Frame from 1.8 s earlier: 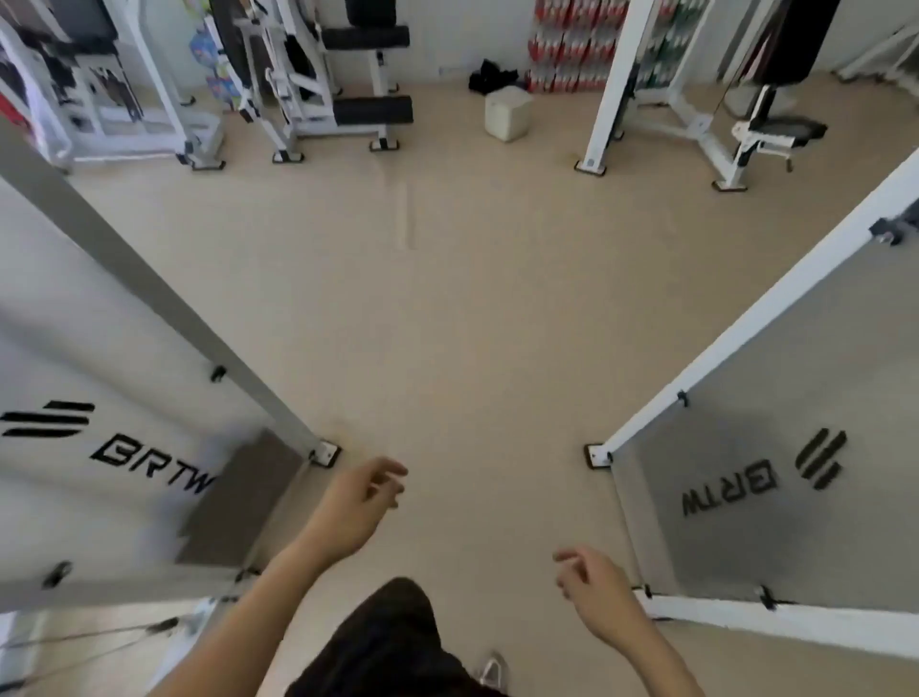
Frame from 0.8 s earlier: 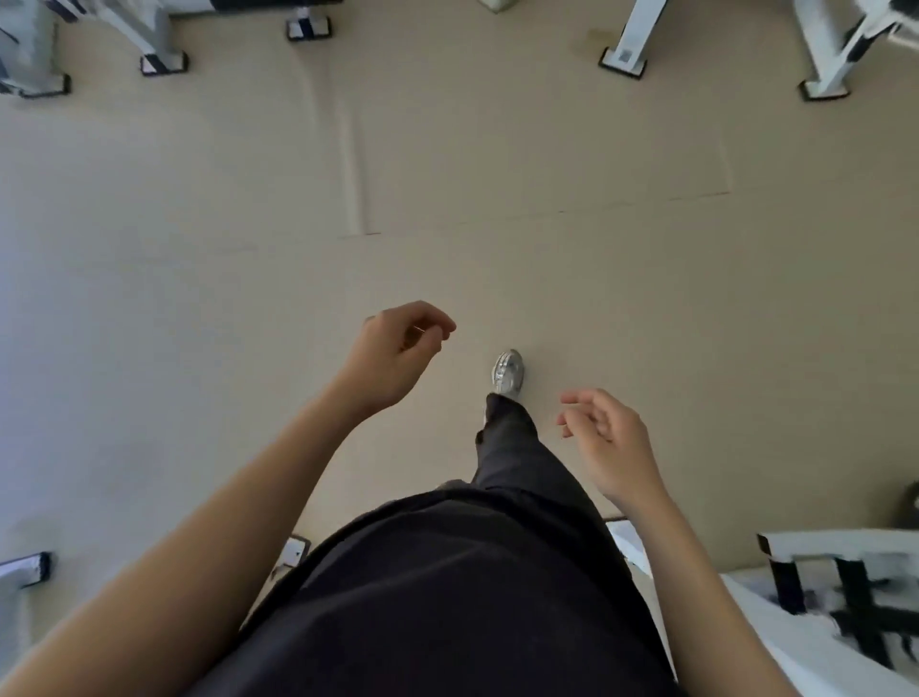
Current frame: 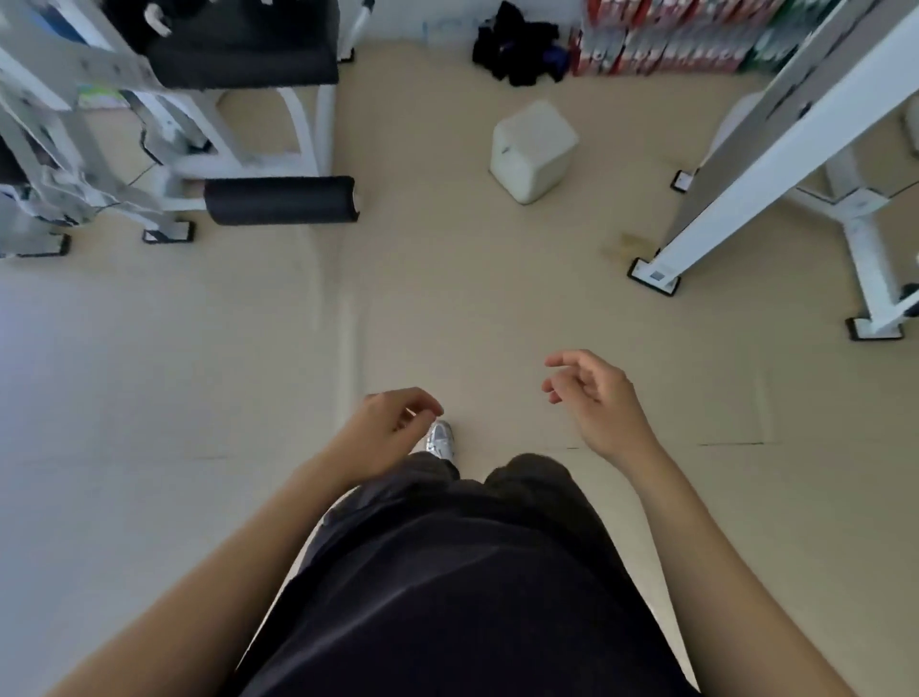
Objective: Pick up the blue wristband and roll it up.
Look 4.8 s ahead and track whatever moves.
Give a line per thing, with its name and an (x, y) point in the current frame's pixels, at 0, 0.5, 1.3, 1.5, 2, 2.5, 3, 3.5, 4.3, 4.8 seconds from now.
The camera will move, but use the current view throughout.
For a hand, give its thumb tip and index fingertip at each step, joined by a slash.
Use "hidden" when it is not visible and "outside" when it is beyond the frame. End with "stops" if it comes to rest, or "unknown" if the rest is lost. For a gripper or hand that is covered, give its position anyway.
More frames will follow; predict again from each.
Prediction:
blue wristband with black tab: (554, 59) (554, 59) (554, 59) (554, 59) (554, 59) (554, 59) (554, 59) (554, 59) (527, 61) (520, 70)
left hand: (425, 416)/(441, 419) (510, 33)/(524, 41) outside outside outside outside outside/(505, 1) (506, 19)/(508, 27) (511, 59)/(503, 49) (515, 52)/(517, 51)
right hand: (558, 377)/(545, 368) (615, 91)/(603, 92) outside outside outside outside outside (545, 14)/(548, 13) (540, 37)/(542, 41) (545, 38)/(546, 38)

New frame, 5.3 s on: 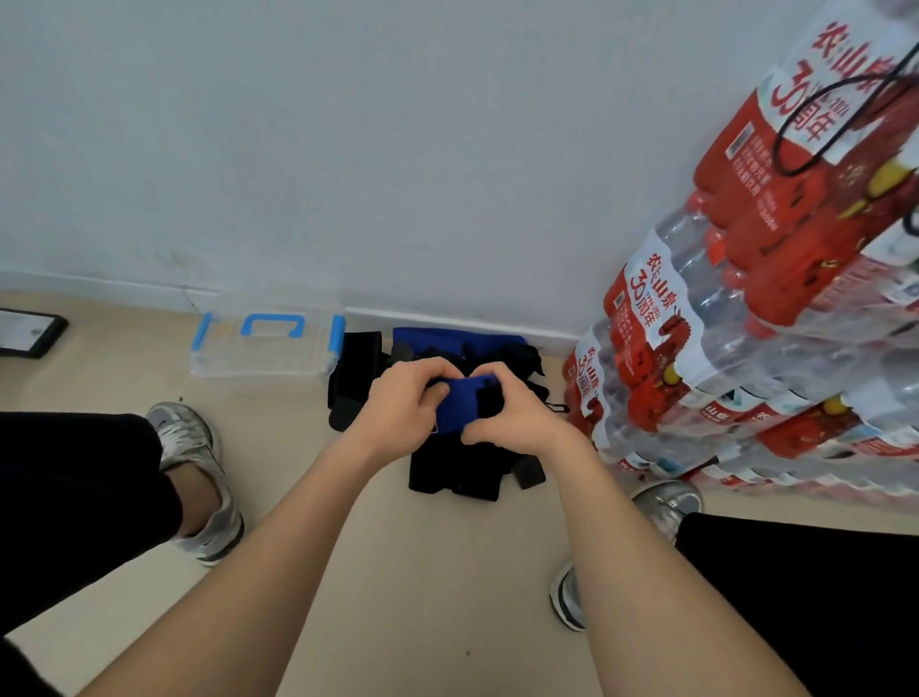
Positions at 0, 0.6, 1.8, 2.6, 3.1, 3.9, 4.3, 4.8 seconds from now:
blue wristband with black tab: (459, 404) (442, 352) (501, 382) (444, 504) (411, 550) (431, 556) stops
blue wristband with black tab: (459, 342) (459, 342) (459, 342) (459, 342) (459, 342) (438, 334) (422, 308) (459, 231)
left hand: (438, 384)/(462, 386) (430, 371)/(423, 346) (425, 451)/(433, 442) (344, 503)/(359, 494) (290, 533)/(291, 517) (398, 417)/(362, 381) (404, 430)/(381, 389) (392, 336)/(409, 338)
right hand: (463, 440)/(471, 386) (497, 356)/(472, 292) (481, 309)/(465, 344) (452, 511)/(476, 490) (495, 550)/(486, 538) (443, 344)/(441, 331) (443, 285)/(439, 286) (489, 165)/(484, 172)

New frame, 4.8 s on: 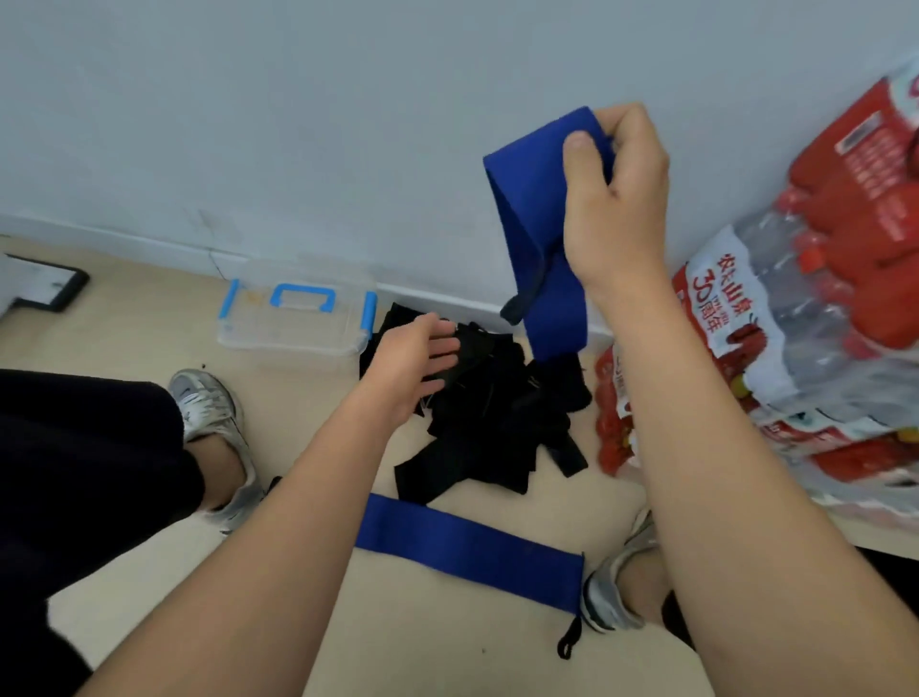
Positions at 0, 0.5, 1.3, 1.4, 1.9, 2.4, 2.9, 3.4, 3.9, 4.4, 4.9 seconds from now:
blue wristband with black tab: (457, 546) (457, 546) (457, 546) (457, 546) (457, 546) (457, 546) (457, 546) (405, 540) (431, 557) (503, 528) (523, 452)
blue wristband with black tab: (543, 216) outside (506, 480) (499, 453) (451, 436) outside outside (319, 635) (312, 673) outside hidden
left hand: (439, 322)/(455, 324) (468, 374)/(477, 352) (426, 426)/(457, 419) (424, 420)/(450, 423) (423, 398)/(424, 417) (374, 586)/(378, 607) (393, 538)/(396, 508) (316, 510)/(323, 509) (372, 506)/(369, 511) (408, 475)/(432, 467) (476, 531)/(477, 554)
right hand: (586, 141)/(580, 149) (528, 443)/(532, 447) (526, 386)/(512, 383) (530, 382)/(514, 378) (540, 376)/(526, 353) (465, 477)/(435, 457) (399, 483)/(381, 462) (419, 543)/(428, 504) (419, 560)/(390, 520) (460, 426)/(450, 429) (621, 345)/(587, 346)

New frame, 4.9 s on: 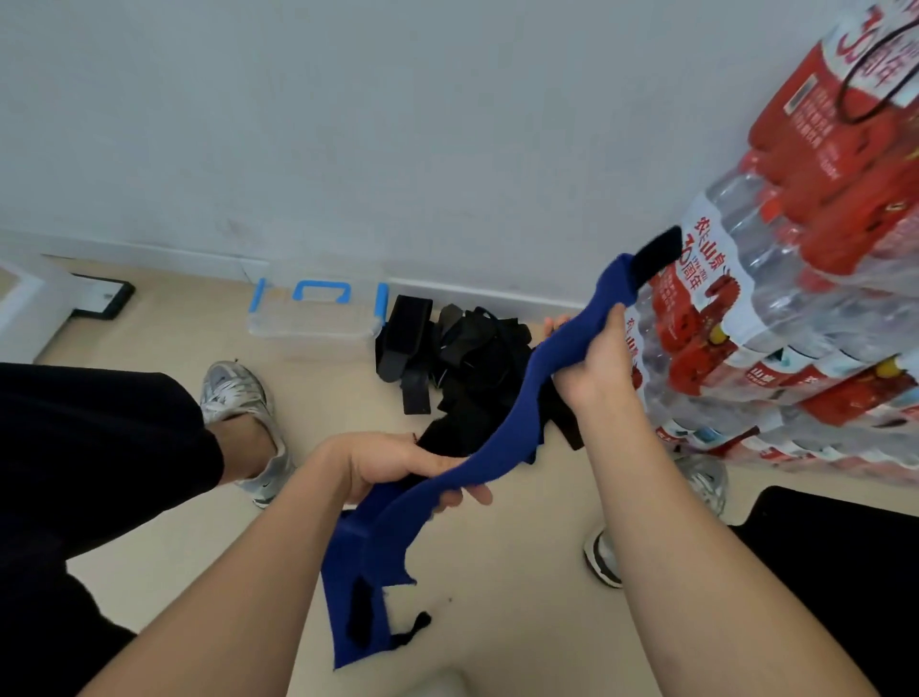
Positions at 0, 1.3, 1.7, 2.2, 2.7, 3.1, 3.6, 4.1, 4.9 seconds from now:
blue wristband with black tab: (524, 410) (523, 473) (543, 412) (560, 434) (574, 423) (579, 451) (569, 437) (558, 454) (602, 491)
blue wristband with black tab: (353, 575) (379, 506) (395, 495) (408, 488) (423, 472) (428, 490) (439, 464) (401, 467) (417, 485)
left hand: (478, 464)/(482, 491) (472, 381)/(459, 383) (454, 373)/(458, 376) (484, 372)/(489, 380) (483, 433)/(479, 413) (488, 470)/(484, 411) (484, 454)/(504, 384) (496, 390)/(481, 413) (481, 439)/(455, 457)
right hand: (606, 303)/(576, 308) (464, 416)/(460, 415) (509, 387)/(483, 389) (500, 355)/(488, 374) (504, 382)/(496, 376) (504, 371)/(504, 373) (498, 343)/(494, 370) (496, 345)/(491, 370) (510, 429)/(513, 432)

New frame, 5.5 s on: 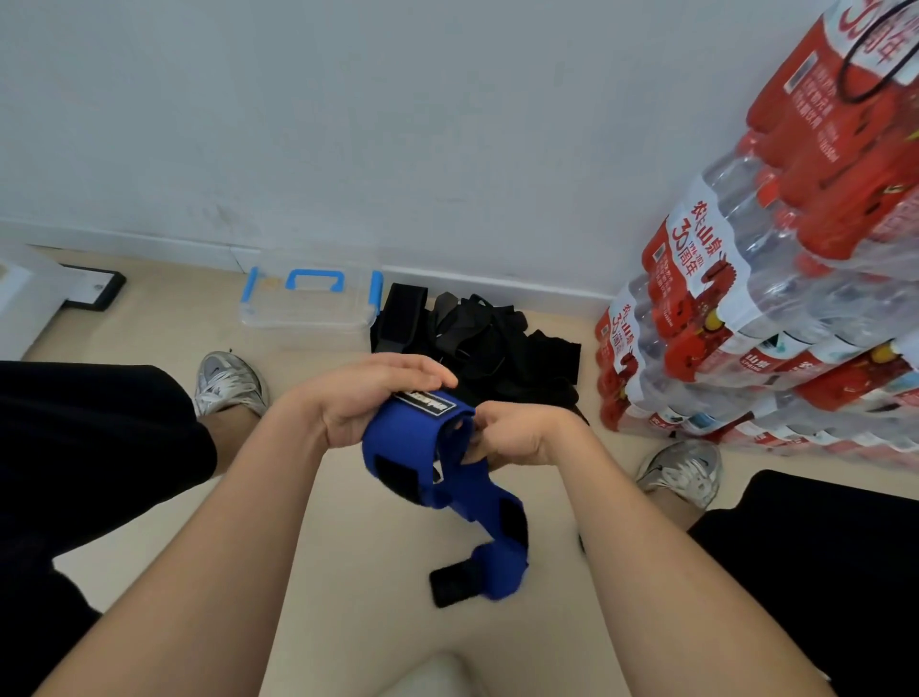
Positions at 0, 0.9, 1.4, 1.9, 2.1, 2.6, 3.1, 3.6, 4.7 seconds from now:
blue wristband with black tab: (495, 525) (439, 463) (437, 450) (449, 479) (452, 480) (446, 484) (430, 515) (389, 564) (332, 574)
blue wristband with black tab: (414, 443) (519, 354) (508, 276) (514, 287) (531, 289) (531, 297) (533, 298) (467, 338) (438, 287)
left hand: (438, 386)/(453, 387) (435, 386)/(451, 349) (426, 359)/(433, 378) (444, 430)/(443, 425) (459, 441)/(453, 444) (447, 423)/(422, 457) (444, 473)/(440, 487) (399, 476)/(401, 476) (433, 190)/(436, 190)
right hand: (466, 467)/(442, 456) (507, 326)/(479, 327) (526, 243)/(509, 216) (533, 232)/(566, 172) (557, 226)/(599, 175) (566, 242)/(597, 187) (574, 211)/(581, 181) (496, 279)/(505, 246) (474, 182)/(469, 184)

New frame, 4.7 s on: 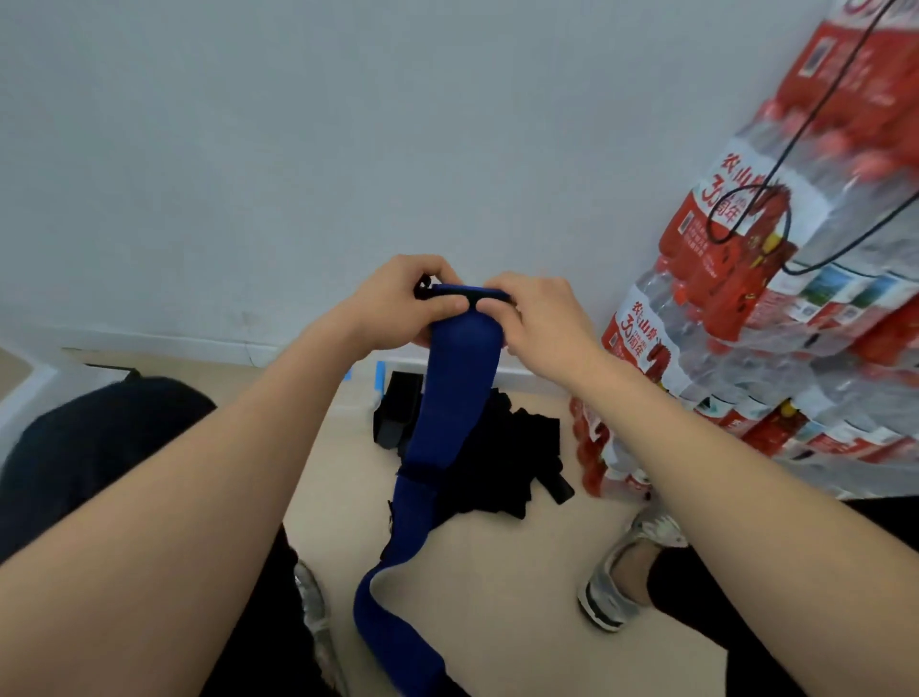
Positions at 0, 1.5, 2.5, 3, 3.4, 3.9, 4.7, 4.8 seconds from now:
blue wristband with black tab: (385, 604) (408, 503) (444, 490) (455, 465) (446, 474) (469, 465) (488, 457) (485, 456)
blue wristband with black tab: (459, 366) (459, 293) (472, 292) (478, 283) (482, 296) (481, 299) (484, 288) (482, 289)
left hand: (457, 301)/(458, 301) (468, 204)/(456, 222) (465, 223)/(461, 220) (462, 199)/(479, 226) (481, 213)/(471, 232) (476, 203)/(491, 244) (469, 226)/(481, 221) (469, 224)/(483, 220)
right hand: (485, 296)/(479, 296) (490, 236)/(482, 225) (489, 228)/(481, 239) (500, 222)/(488, 233) (493, 240)/(481, 221) (486, 250)/(476, 219) (504, 195)/(477, 224) (507, 197)/(480, 209)

